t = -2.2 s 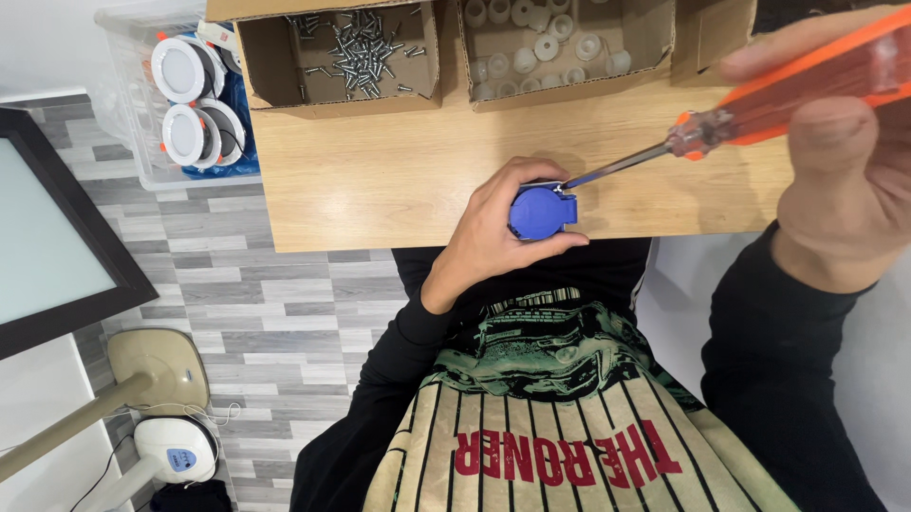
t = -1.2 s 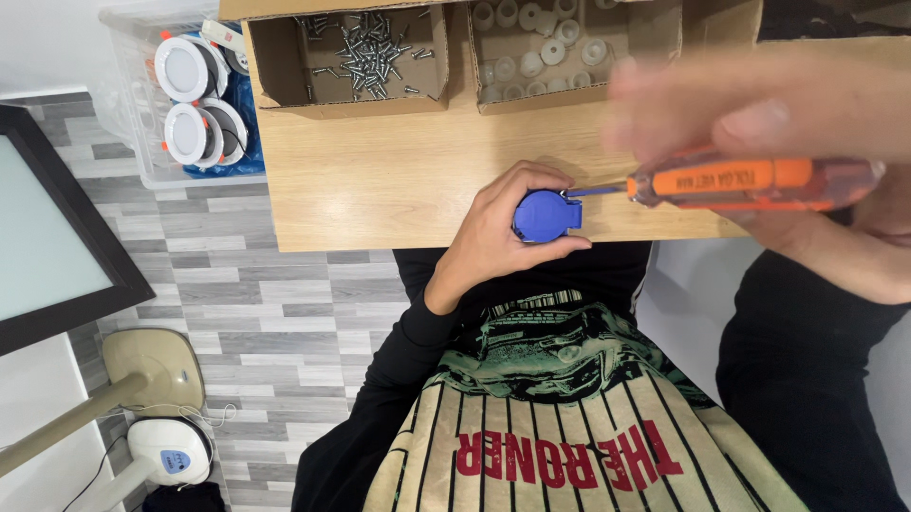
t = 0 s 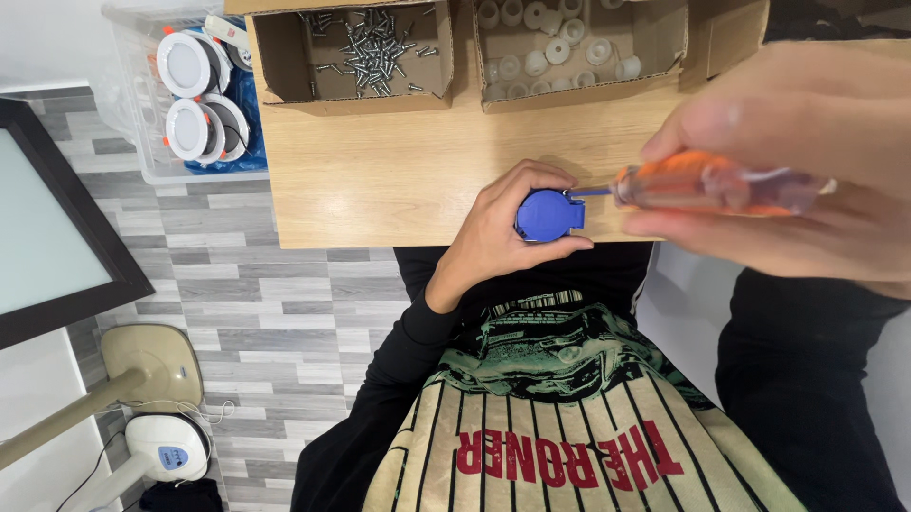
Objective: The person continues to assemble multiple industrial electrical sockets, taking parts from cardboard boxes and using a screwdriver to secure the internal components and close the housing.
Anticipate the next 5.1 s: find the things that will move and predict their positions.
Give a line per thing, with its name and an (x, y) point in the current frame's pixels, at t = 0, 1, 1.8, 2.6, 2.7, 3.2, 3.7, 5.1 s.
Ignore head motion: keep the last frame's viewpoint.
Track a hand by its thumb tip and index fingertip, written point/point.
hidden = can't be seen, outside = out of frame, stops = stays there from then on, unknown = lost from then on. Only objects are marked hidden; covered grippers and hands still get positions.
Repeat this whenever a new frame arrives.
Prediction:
orange-handled screwdriver: (676, 186) (671, 176) (671, 230) (668, 215) (672, 227) (645, 218) (661, 231) (643, 236)
right hand: (644, 209)/(680, 148) (623, 212)/(676, 93) (691, 237)/(630, 191) (682, 224)/(625, 185) (686, 242)/(603, 186) (561, 229)/(640, 181) (666, 250)/(566, 207) (667, 247)/(633, 227)

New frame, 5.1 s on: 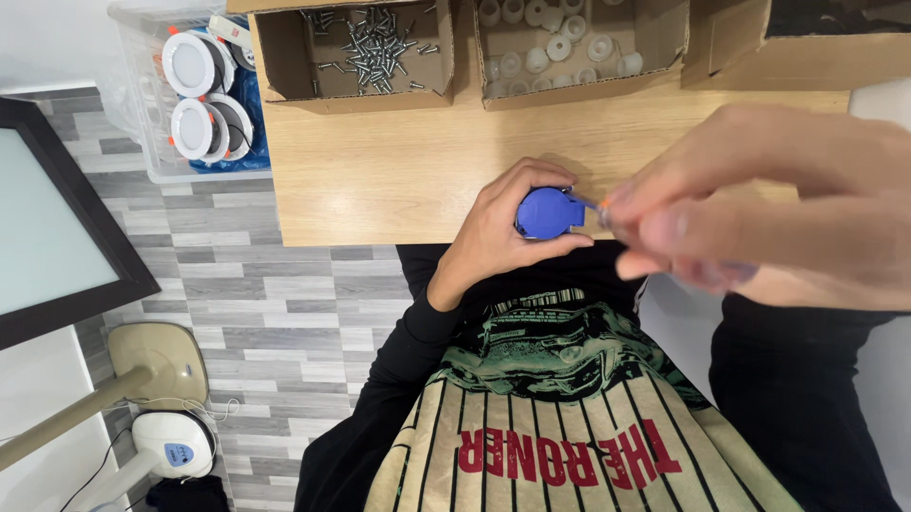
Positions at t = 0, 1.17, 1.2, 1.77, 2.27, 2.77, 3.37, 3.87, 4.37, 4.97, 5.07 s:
orange-handled screwdriver: (643, 232) (688, 123) (654, 103) (481, 27) (639, 74) (721, 191) (737, 200) (746, 204) (826, 228) (748, 212) (742, 212)
small metal screw: hidden hidden hidden hidden (401, 51) (468, 186) (502, 202) (508, 212) (588, 245) (563, 225) (565, 224)
left hand: (589, 247)/(569, 186) (591, 230)/(561, 175) (592, 231)/(562, 177) (590, 232)/(564, 185) (545, 226)/(527, 164) (472, 198)/(481, 164) (501, 209)/(497, 196) (513, 221)/(511, 206) (567, 260)/(555, 174) (553, 246)/(554, 175) (559, 250)/(557, 179)
right hand: (667, 242)/(633, 223) (714, 137)/(665, 117) (680, 115)/(657, 91) (479, 51)/(503, 12) (690, 67)/(763, 45) (806, 191)/(868, 163) (820, 200)/(845, 172) (823, 214)/(841, 177) outside/(865, 214) (862, 253)/(796, 154) (785, 238)/(769, 144)

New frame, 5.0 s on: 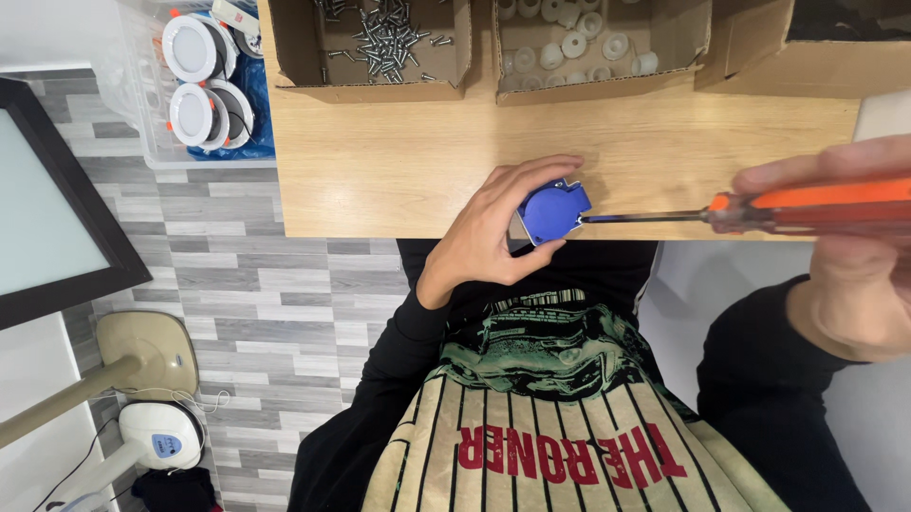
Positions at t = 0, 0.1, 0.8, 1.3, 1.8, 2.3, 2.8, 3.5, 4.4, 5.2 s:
orange-handled screwdriver: (772, 212) (767, 211) (757, 222) (744, 236) (747, 260) (735, 231) (737, 258) (726, 260) (721, 245) (692, 252)
left hand: (566, 242)/(571, 169) (571, 245)/(574, 174) (580, 260)/(575, 179) stops
right hand: (888, 256)/(824, 154) (812, 238)/(798, 142) (716, 277)/(724, 249) (719, 280)/(732, 202) (746, 310)/(727, 217) (725, 277)/(740, 231) (772, 296)/(707, 187) (719, 310)/(685, 238) (654, 283)/(793, 223) (622, 283)/(675, 227)

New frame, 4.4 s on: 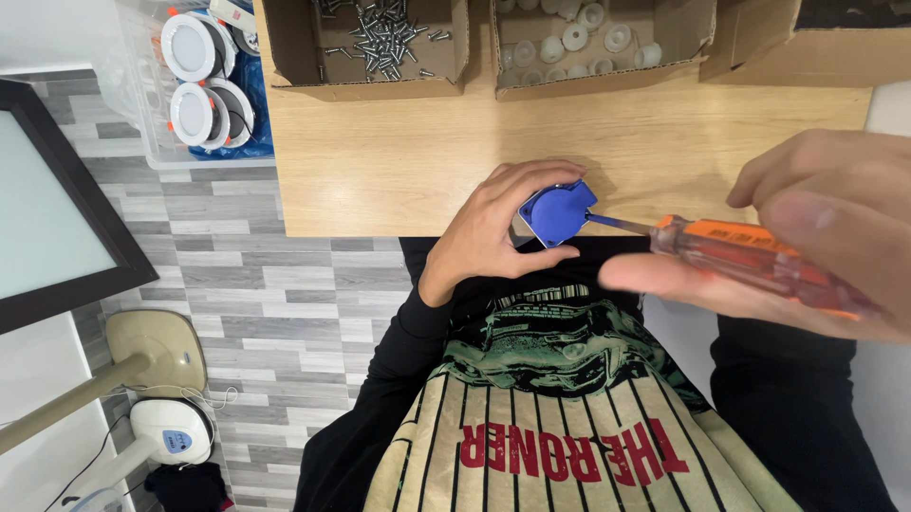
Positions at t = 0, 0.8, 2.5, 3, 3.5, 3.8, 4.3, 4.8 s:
orange-handled screwdriver: (719, 249) (689, 257) (688, 257) (701, 214) (801, 163) (618, 66) (481, 26) (690, 119)
small metal screw: (587, 216) (590, 216) (595, 216) (595, 198) (585, 188) stops
left hand: (580, 256)/(577, 179) (582, 255)/(579, 179) (583, 258)/(580, 182) (585, 266)/(570, 167) (588, 244)/(556, 160) (590, 249)/(561, 159) (587, 245)/(562, 160) (500, 199)/(491, 147)
right hand: (651, 286)/(792, 227) (619, 287)/(672, 231) (728, 282)/(650, 258) (763, 181)/(647, 178) (820, 202)/(806, 182) (620, 87)/(640, 56) (461, 45)/(491, 5) (748, 155)/(760, 106)

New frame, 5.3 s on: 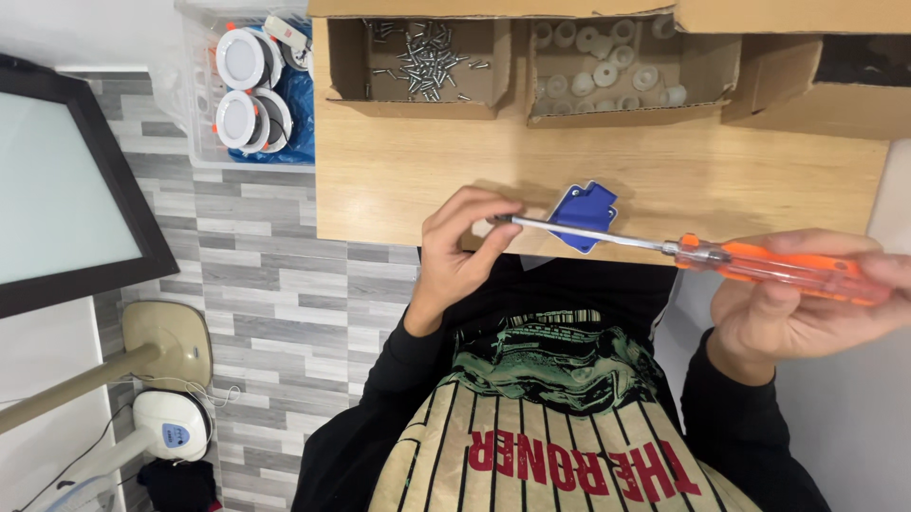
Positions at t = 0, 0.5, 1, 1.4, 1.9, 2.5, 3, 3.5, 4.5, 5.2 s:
orange-handled screwdriver: (723, 257) (737, 258) (732, 254) (735, 259) (760, 265) (829, 276) (826, 258) (783, 247) (750, 267) (764, 241)
small metal screw: (498, 219) (520, 240) (519, 243) (523, 248) (536, 262) (589, 254) (594, 244) (609, 231) (610, 229) (617, 223)
left hand: (519, 229)/(518, 206) (516, 242)/(519, 229) (519, 251)/(518, 245) (521, 253)/(522, 248) (540, 267)/(531, 263) (562, 253)/(601, 207) (583, 250)/(597, 199) (595, 253)/(601, 201) stops
right hand: (784, 280)/(869, 261) (811, 265)/(862, 242) (807, 259)/(848, 238) (809, 264)/(861, 240) (831, 275)/(903, 243) outside/(834, 257) outside/(899, 206) (800, 284)/(780, 194) (803, 283)/(709, 238) (770, 273)/(790, 191)

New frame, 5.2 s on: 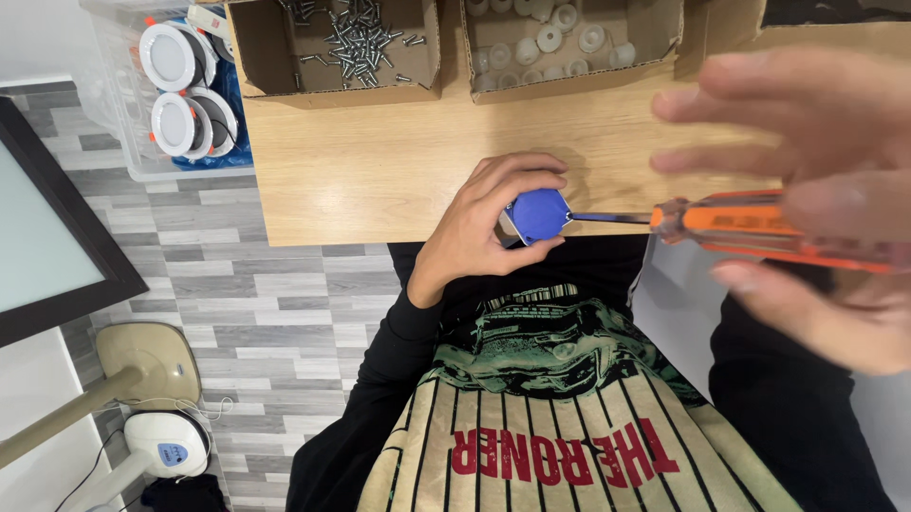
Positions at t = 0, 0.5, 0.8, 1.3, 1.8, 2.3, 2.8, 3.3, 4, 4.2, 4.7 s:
orange-handled screwdriver: (726, 225) (706, 253) (714, 263) (700, 267) (713, 271) (697, 275) (687, 285) (662, 295) (700, 323) (680, 315) (668, 269)
right hand: (736, 257)/(748, 170) (696, 278)/(729, 250) (745, 311)/(708, 271) (698, 287)/(701, 259) (761, 292)/(664, 219) (652, 307)/(703, 266) (722, 346)/(642, 238) (659, 300)/(689, 316) (719, 382)/(631, 320) (720, 358)/(641, 311) (611, 323)/(682, 234)

